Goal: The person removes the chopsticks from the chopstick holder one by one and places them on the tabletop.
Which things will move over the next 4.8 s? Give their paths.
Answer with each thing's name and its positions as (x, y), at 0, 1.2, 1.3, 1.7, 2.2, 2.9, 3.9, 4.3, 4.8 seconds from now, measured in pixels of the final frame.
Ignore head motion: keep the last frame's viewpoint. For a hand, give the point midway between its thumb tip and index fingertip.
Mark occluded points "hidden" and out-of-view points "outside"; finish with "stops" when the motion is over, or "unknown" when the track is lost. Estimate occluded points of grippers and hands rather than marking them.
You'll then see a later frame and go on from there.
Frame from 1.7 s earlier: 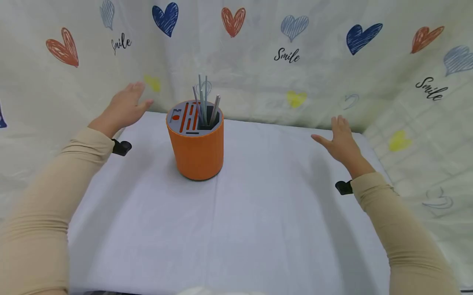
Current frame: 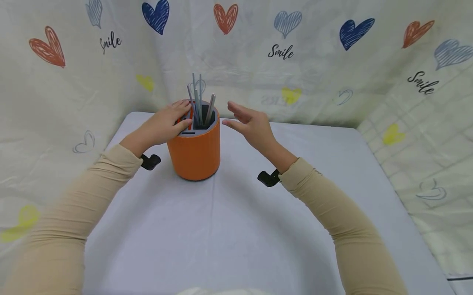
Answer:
pale green chopstick: (210, 110) (207, 110) (207, 109) (214, 100) (239, 67) (255, 116) (239, 167) (238, 170) (239, 171)
right hand: (232, 112) (214, 103) (214, 102) (221, 87) (257, 37) (269, 80) (245, 139) (246, 143) (247, 146)

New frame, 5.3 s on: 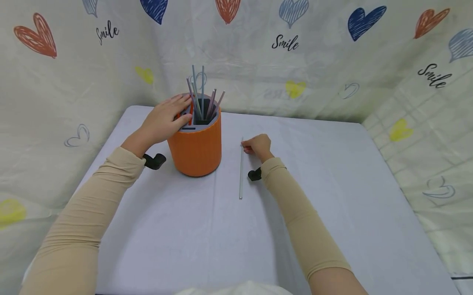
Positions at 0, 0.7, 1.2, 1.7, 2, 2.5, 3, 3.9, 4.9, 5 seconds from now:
pink chopstick: (219, 104) (219, 104) (219, 104) (218, 104) (218, 104) (222, 92) (249, 60) (260, 140) (254, 165) (254, 166)
right hand: (250, 143) (249, 128) (239, 110) (227, 100) (223, 101) (230, 79) (269, 37) (271, 106) (262, 138) (262, 139)

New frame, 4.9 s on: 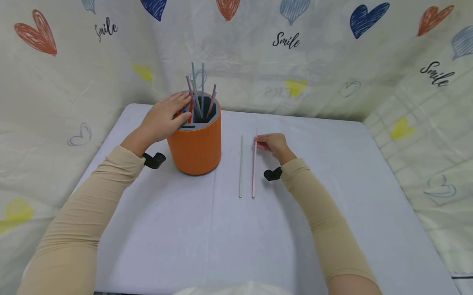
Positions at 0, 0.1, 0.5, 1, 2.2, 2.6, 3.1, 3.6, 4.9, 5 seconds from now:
purple chopstick: (211, 100) (211, 100) (211, 100) (211, 100) (211, 100) (213, 101) (216, 92) (236, 65) (272, 146) (271, 151)
right hand: (262, 136) (263, 137) (260, 139) (261, 134) (226, 94) (219, 96) (224, 81) (253, 43) (281, 119) (279, 123)

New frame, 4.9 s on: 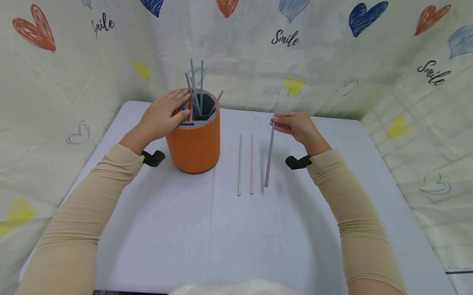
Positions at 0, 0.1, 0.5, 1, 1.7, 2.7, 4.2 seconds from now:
purple chopstick: (271, 145) (270, 150) (264, 159) (262, 163) stops
pink chopstick: (217, 102) (217, 102) (217, 102) (217, 102) (217, 102) (217, 102) (226, 79)
right hand: (280, 117) (278, 122) (272, 132) (269, 138) (270, 140) (235, 104) (240, 59)

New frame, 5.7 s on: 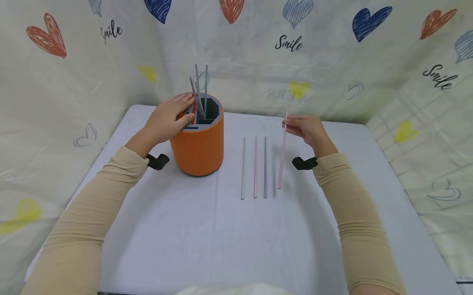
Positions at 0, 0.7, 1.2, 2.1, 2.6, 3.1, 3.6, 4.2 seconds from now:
pink chopstick: (283, 150) (278, 165) (277, 168) stops
pale green chopstick: (200, 100) (200, 100) (200, 100) (200, 100) (200, 100) (199, 100) (200, 97) (215, 62)
right hand: (292, 118) (284, 136) (283, 144) (260, 111) (229, 97) (205, 97) (206, 96) (223, 48)

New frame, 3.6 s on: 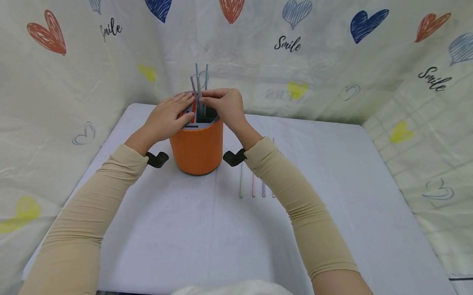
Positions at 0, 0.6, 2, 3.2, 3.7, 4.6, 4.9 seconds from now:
pale green chopstick: (200, 96) (217, 61) (288, 138) (280, 164) (279, 172) stops
right hand: (206, 95) (225, 47) (296, 120) (290, 146) (287, 129) (227, 83) (216, 75)

